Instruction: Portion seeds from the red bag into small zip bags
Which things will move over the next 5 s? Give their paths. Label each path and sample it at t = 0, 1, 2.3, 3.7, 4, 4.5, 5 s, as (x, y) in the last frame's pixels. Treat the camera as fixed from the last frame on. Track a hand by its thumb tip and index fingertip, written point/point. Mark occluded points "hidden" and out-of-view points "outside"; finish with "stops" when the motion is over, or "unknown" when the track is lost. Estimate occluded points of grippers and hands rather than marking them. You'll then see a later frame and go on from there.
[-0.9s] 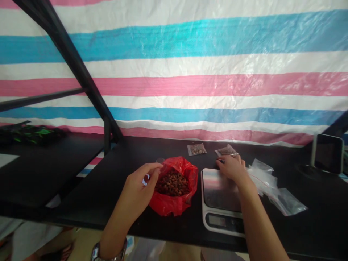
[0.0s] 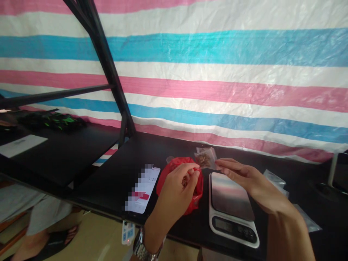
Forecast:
small clear zip bag: (206, 157) (195, 170) (184, 167) (265, 176) (266, 182) hidden hidden
left hand: (196, 171)/(200, 170) (189, 174)/(186, 182) (163, 165)/(171, 160) (164, 162)/(167, 163) (167, 163)/(170, 162) (170, 162)/(174, 163) (178, 163)/(183, 162)
right hand: (219, 170)/(211, 164) (201, 161)/(197, 161) (191, 165)/(189, 159) (268, 173)/(272, 166) (276, 183)/(267, 172) (234, 158)/(229, 157) (211, 155)/(208, 156)

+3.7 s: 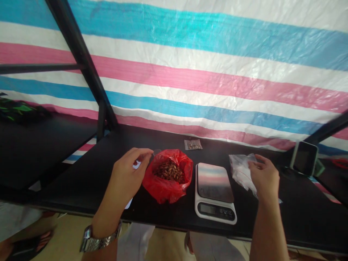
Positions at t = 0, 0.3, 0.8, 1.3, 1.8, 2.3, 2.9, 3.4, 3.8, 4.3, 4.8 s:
small clear zip bag: (193, 144) (193, 144) (193, 144) (190, 145) (183, 165) (181, 167) (179, 165) (178, 168) (179, 165) (171, 164) (170, 159)
left hand: (150, 155)/(153, 155) (153, 156)/(156, 155) (156, 155)/(160, 156) (164, 155)/(170, 154) (184, 160)/(182, 168) (185, 160)/(182, 170) (173, 170)/(167, 176) (169, 169)/(158, 175) (160, 163)/(158, 170) (169, 162)/(175, 158) (167, 157)/(169, 156)
right hand: (247, 161)/(251, 155) (252, 170)/(246, 160) (219, 150)/(214, 148) (198, 147)/(195, 148) (192, 167)/(187, 167) (181, 168)/(180, 172) (186, 167)/(193, 174) (180, 158)/(178, 159) (181, 161)/(179, 151) (183, 164)/(180, 154) (187, 197)/(187, 196)

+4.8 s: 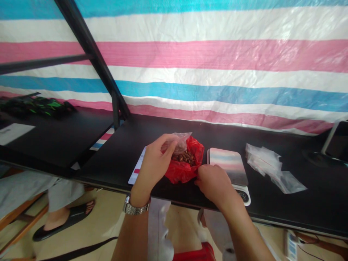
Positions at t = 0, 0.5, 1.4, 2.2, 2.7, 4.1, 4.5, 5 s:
small clear zip bag: (180, 141) (178, 139) (178, 144) (271, 156) hidden hidden hidden hidden
left hand: (177, 141)/(179, 140) (174, 140)/(176, 139) (177, 142)/(182, 141) (138, 148)/(137, 134) (141, 168)/(139, 147) (138, 169)/(142, 151) stops
right hand: (198, 178)/(198, 178) (192, 154)/(190, 154) (198, 135)/(198, 129) (275, 155)/(284, 149) (232, 136)/(224, 131) (234, 134)/(228, 127) (241, 133)/(237, 127) (213, 134)/(207, 132)

